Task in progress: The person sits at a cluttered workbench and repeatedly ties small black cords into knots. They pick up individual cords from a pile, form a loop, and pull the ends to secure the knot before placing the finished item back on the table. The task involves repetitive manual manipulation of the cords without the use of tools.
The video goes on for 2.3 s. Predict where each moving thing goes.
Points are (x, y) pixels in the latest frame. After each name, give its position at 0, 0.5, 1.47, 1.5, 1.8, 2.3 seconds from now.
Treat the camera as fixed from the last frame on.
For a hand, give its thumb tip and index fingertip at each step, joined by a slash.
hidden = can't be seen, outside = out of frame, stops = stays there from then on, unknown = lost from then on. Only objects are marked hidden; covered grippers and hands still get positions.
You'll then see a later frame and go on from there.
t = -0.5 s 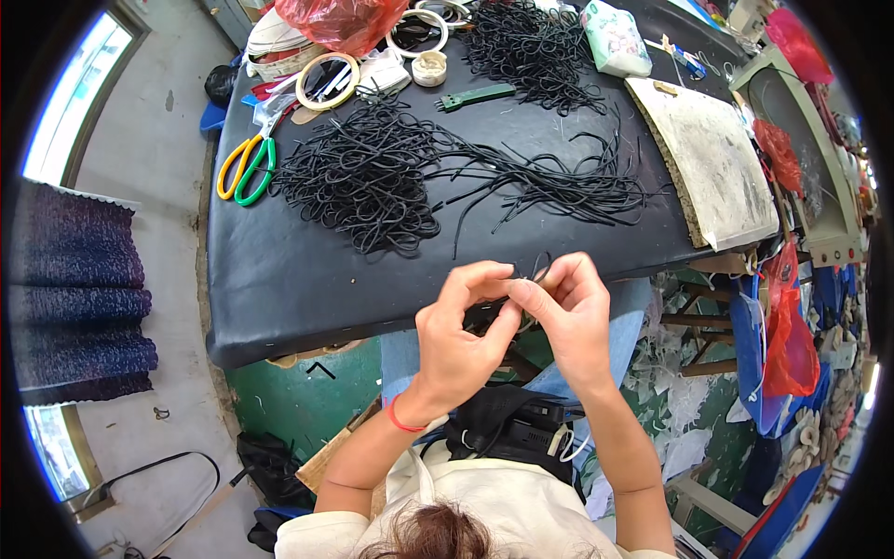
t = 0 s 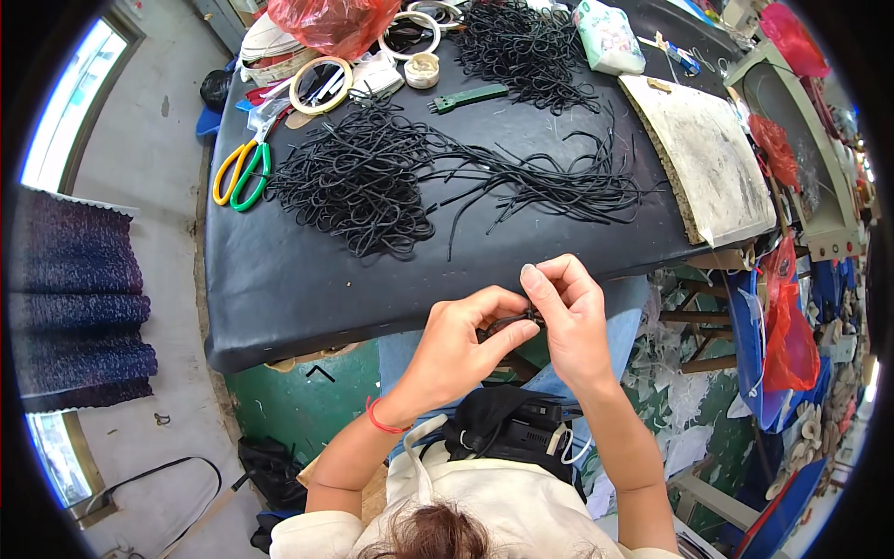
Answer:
black cord: (524, 316) (520, 323) (515, 294) stops
left hand: (525, 327)/(520, 307) (521, 335)/(513, 319) (508, 302)/(512, 303) (508, 301)/(511, 303) (501, 280)/(511, 273) (514, 309)/(521, 303)
right hand: (532, 269)/(534, 278) (525, 298)/(534, 320) (531, 302)/(524, 297) (529, 305)/(522, 297) (523, 310)/(516, 295) (534, 291)/(520, 284)

